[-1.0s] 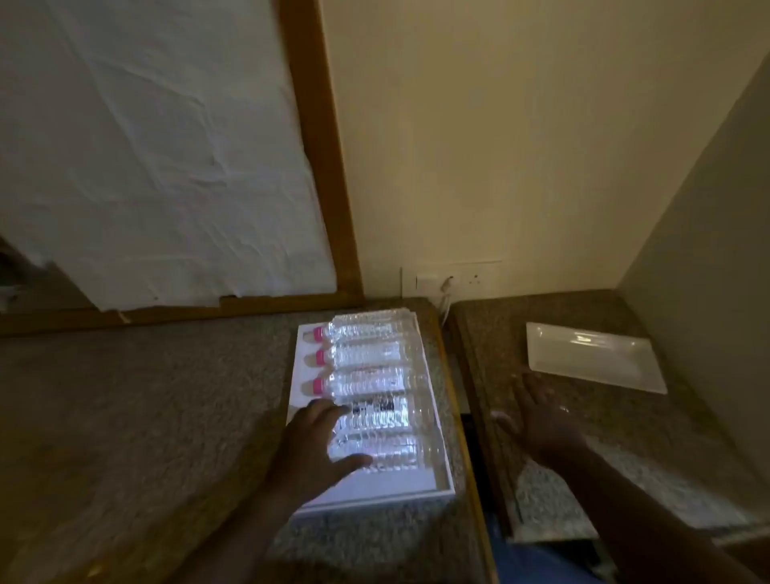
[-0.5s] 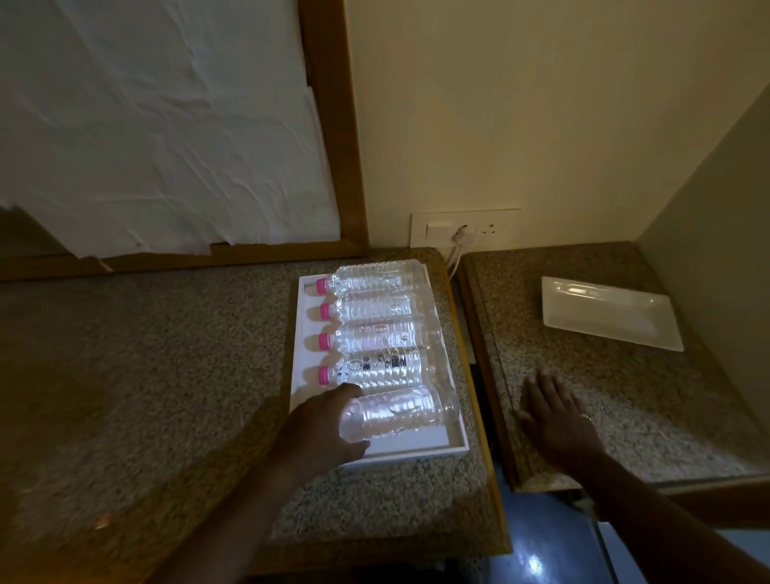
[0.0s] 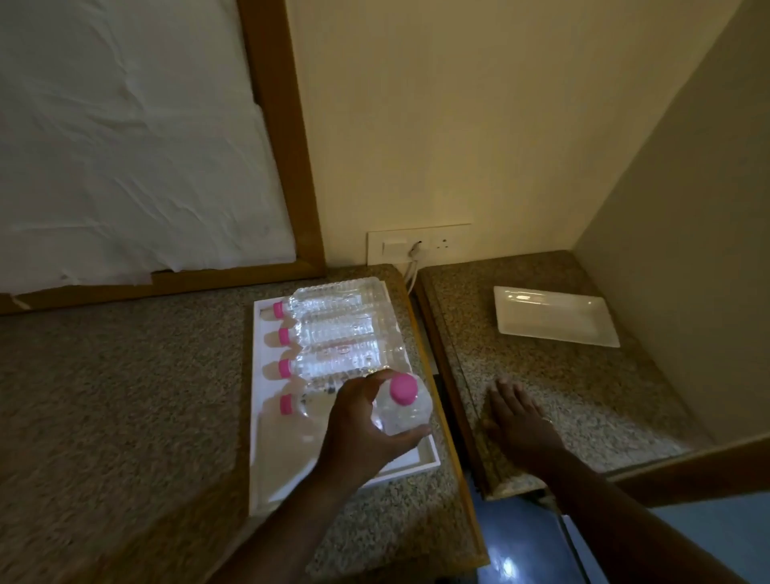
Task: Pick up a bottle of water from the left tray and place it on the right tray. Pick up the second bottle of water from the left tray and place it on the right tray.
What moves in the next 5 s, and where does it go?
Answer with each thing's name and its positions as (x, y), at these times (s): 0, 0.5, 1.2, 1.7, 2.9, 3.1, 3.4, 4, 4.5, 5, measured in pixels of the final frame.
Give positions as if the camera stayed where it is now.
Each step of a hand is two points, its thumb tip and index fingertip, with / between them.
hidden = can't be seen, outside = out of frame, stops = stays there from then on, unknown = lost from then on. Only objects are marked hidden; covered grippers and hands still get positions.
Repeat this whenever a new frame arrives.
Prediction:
clear water bottle with pink cap: (401, 407) (510, 320) (615, 281) stops
clear water bottle with pink cap: (327, 397) (327, 397) hidden hidden (359, 397) (357, 393) (381, 371) (420, 357) (551, 278) (592, 280)
left hand: (433, 432)/(407, 375) (533, 343)/(505, 300) (631, 296)/(607, 268) (630, 298)/(601, 261) (346, 430)/(332, 377) (346, 428)/(329, 364) (395, 386)/(371, 329) (439, 371)/(411, 326) (564, 293)/(540, 255) (600, 298)/(595, 264)
right hand: (484, 418)/(495, 382) (558, 400)/(570, 382) (571, 392)/(585, 368) (572, 392)/(585, 367) (487, 409)/(491, 388) (486, 408)/(491, 389) (485, 409)/(490, 389) (511, 407)/(522, 391) (583, 394)/(585, 368) (585, 394)/(588, 371)

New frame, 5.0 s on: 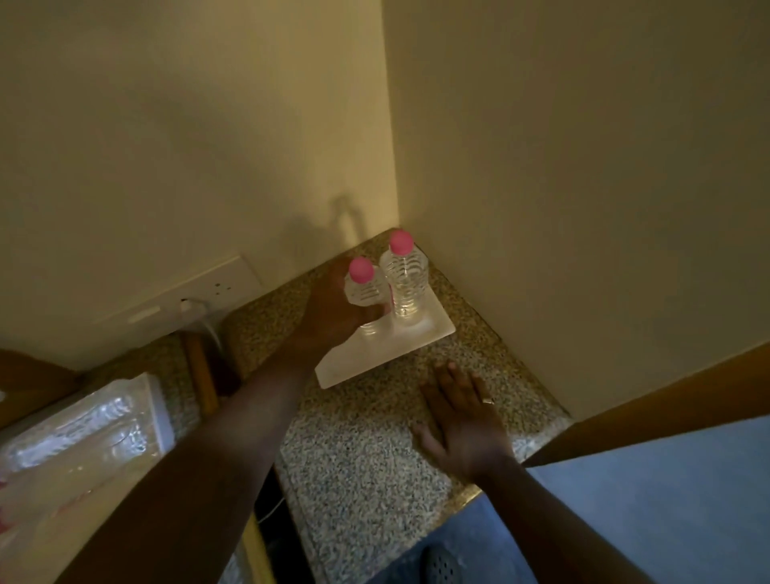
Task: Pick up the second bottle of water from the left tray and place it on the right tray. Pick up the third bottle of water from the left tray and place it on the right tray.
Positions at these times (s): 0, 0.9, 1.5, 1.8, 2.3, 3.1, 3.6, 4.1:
clear water bottle with pink cap: (81, 519) (81, 519) (142, 536) (116, 581) outside (70, 520) (303, 316) (326, 313)
left hand: (389, 310)/(370, 269) (177, 504)/(145, 461) outside/(109, 521) outside outside (59, 557)/(24, 494) (329, 340)/(294, 298) (348, 329)/(320, 281)
right hand: (417, 424)/(427, 382) (373, 448)/(390, 405) (330, 491)/(345, 443) (308, 502)/(326, 448) (309, 499)/(322, 445) (317, 490)/(337, 436) (358, 454)/(374, 406) (362, 454)/(379, 408)

